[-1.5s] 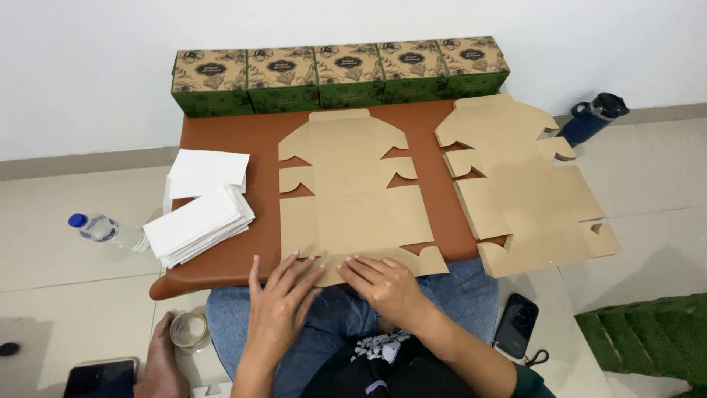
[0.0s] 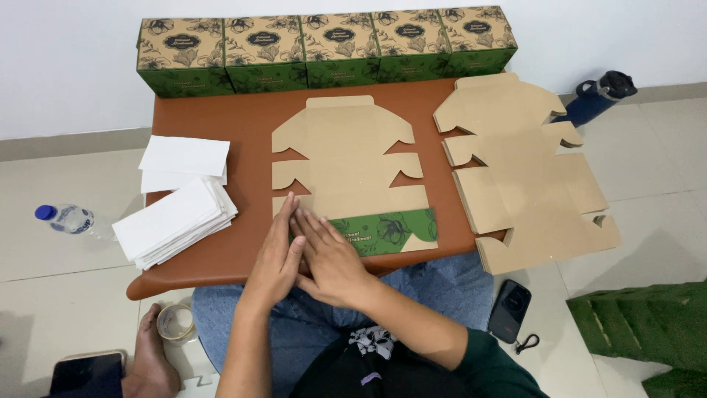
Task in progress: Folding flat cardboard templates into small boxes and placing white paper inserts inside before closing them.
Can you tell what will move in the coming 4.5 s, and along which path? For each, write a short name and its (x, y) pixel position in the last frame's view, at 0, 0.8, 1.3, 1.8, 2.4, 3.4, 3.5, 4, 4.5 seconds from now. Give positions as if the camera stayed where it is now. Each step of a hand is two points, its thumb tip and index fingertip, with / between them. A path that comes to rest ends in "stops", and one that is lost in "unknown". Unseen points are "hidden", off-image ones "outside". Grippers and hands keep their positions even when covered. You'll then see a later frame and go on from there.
green and brown cardboard box template: (347, 186) (348, 213) (348, 207) (344, 202) (347, 203) (354, 196) (357, 197) (352, 208) (377, 202)
left hand: (300, 235)/(291, 196) (289, 293)/(316, 259) (288, 222)/(273, 214) (287, 222)/(267, 197) (280, 222)/(282, 198) (319, 234)/(311, 221) (330, 250)/(320, 234) (314, 266)/(305, 241) (299, 251)/(264, 227)
right hand: (290, 279)/(291, 221) (419, 270)/(401, 253) (408, 202)/(437, 164) (351, 215)/(365, 185) (297, 259)/(292, 217) (401, 208)/(390, 198) (396, 202)/(396, 189) (352, 237)/(366, 186) (454, 201)/(453, 150)

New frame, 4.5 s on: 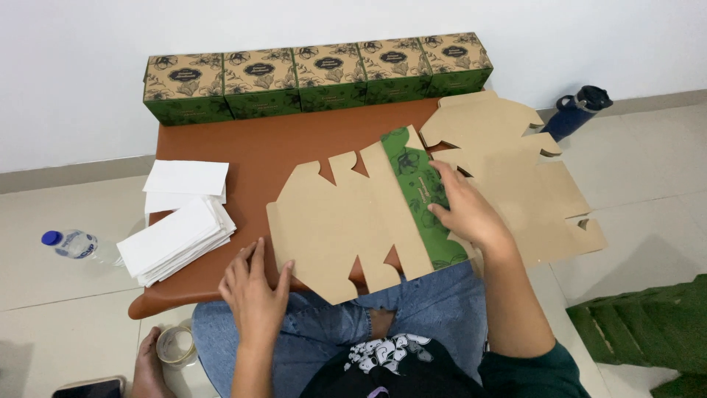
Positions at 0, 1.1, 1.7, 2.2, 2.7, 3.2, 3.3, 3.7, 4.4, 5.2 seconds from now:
green and brown cardboard box template: (365, 214) (385, 213) (380, 219) (380, 218) (379, 217) (381, 217) (374, 220) (349, 223) (349, 223) (338, 219)
left hand: (292, 265)/(258, 244) (406, 245)/(371, 197) (372, 202)/(348, 176) (376, 207)/(353, 177) (400, 257)/(385, 211) (373, 256)/(383, 204) (326, 262)/(318, 208) (293, 275)/(258, 239) (309, 215)/(277, 191) (227, 238)/(225, 197)
right hand: (437, 210)/(433, 163) (433, 212)/(419, 184) (396, 232)/(395, 207) (409, 219)/(406, 194) (426, 211)/(416, 187) (430, 207)/(418, 187) (427, 210)/(415, 189) (418, 216)/(412, 195) (414, 217)/(403, 199) (434, 219)/(422, 207)

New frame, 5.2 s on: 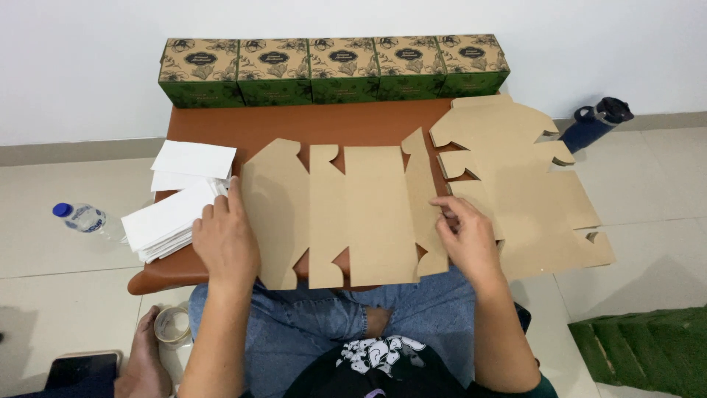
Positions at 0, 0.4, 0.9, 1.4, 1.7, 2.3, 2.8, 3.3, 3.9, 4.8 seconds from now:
green and brown cardboard box template: (345, 212) (351, 210) (347, 206) (347, 206) (344, 199) (341, 198) (339, 205) (338, 204) (337, 204) (335, 196)
left hand: (235, 223)/(235, 182) (342, 255)/(344, 232) (400, 295)/(390, 231) (374, 284)/(389, 231) (363, 237)/(374, 216) (347, 224)/(359, 217) (330, 318)/(315, 314) (353, 269)/(338, 232) (361, 288)/(360, 254) (326, 268)/(297, 234)
right hand: (442, 219)/(431, 206) (464, 247)/(436, 235) (435, 224)/(448, 187) (423, 263)/(418, 233) (411, 236)/(416, 232) (379, 254)/(369, 230) (363, 263)/(358, 232) stops

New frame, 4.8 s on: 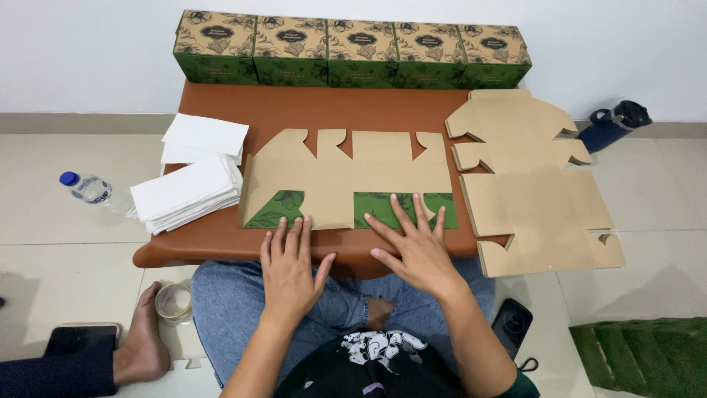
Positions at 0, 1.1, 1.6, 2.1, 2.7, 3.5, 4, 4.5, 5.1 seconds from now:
green and brown cardboard box template: (348, 184) (359, 211) (370, 209) (355, 172) (356, 176) (353, 177) (352, 179) (351, 178) (344, 175)
left hand: (336, 254)/(308, 219) (328, 264)/(302, 248) (328, 214)/(302, 198) (340, 228)/(314, 187) (365, 231)/(347, 194) (367, 236)/(349, 196) (374, 241)/(352, 199) stops
right hand: (372, 252)/(368, 220) (455, 269)/(439, 253) (401, 306)/(396, 297) (332, 250)/(331, 252) (413, 275)/(418, 245) (387, 275)/(391, 243) (377, 252)/(382, 223) (377, 254)/(395, 216) (374, 228)/(371, 201)

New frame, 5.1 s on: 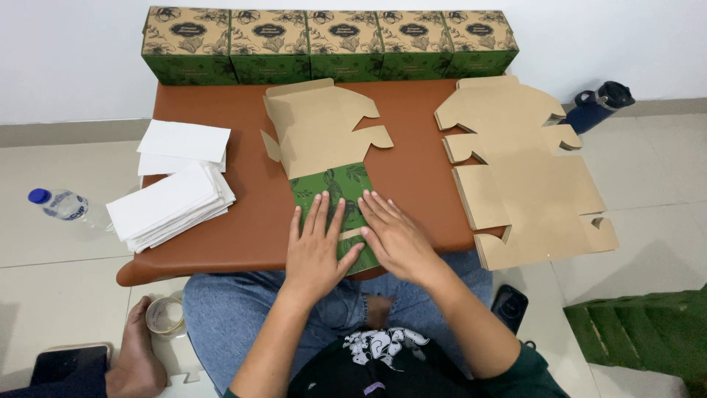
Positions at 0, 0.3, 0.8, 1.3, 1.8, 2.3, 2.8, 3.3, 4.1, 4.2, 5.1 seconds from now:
green and brown cardboard box template: (329, 177) (329, 177) (330, 179) (331, 179) (330, 185) (334, 200) (336, 197) (333, 196) (359, 184) (359, 178) (352, 166)
left hand: (363, 246)/(343, 203) (363, 245)/(342, 204) (362, 247)/(342, 204) (364, 246)/(342, 204) (365, 254)/(345, 211) (370, 272)/(350, 227) (370, 272)/(349, 226) (372, 264)/(351, 222) (327, 221)/(321, 171) (339, 230)/(325, 175) (374, 192)/(379, 193)
right hand: (364, 230)/(359, 202) (349, 197)/(349, 168) (347, 197)/(355, 153) (343, 162)/(340, 137) (344, 161)/(358, 131) (350, 171)/(352, 138) (326, 136)/(337, 109) (354, 109)/(352, 100) (448, 223)/(457, 210) (457, 199)/(465, 178) (417, 232)/(417, 231)

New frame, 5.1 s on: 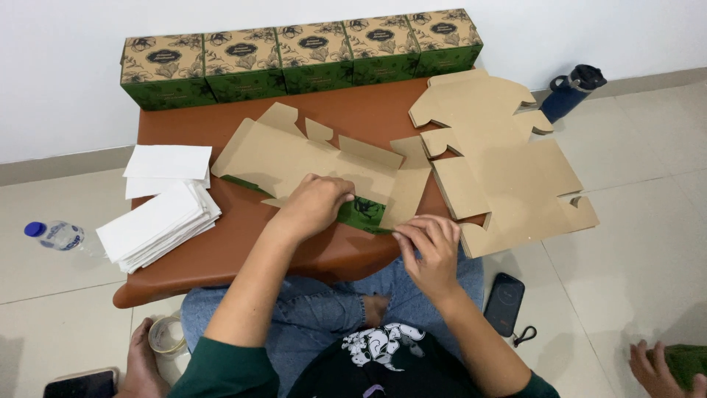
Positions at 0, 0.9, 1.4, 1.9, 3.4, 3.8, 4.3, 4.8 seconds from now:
green and brown cardboard box template: (326, 171) (319, 171) (314, 173) (335, 175) (322, 186) stops
left hand: (349, 194)/(355, 195) (345, 201)/(350, 205) (349, 217)/(355, 220) (295, 218)/(306, 217) (304, 252)/(302, 253) (299, 249)/(297, 251) (321, 244)/(324, 235) (316, 240)/(318, 230)
right hand: (395, 230)/(395, 229) (381, 217)/(376, 213) (412, 209)/(386, 197) (429, 233)/(406, 236) (341, 226)/(336, 228) (339, 228)/(337, 229) (345, 227)/(340, 236) (398, 195)/(385, 193)

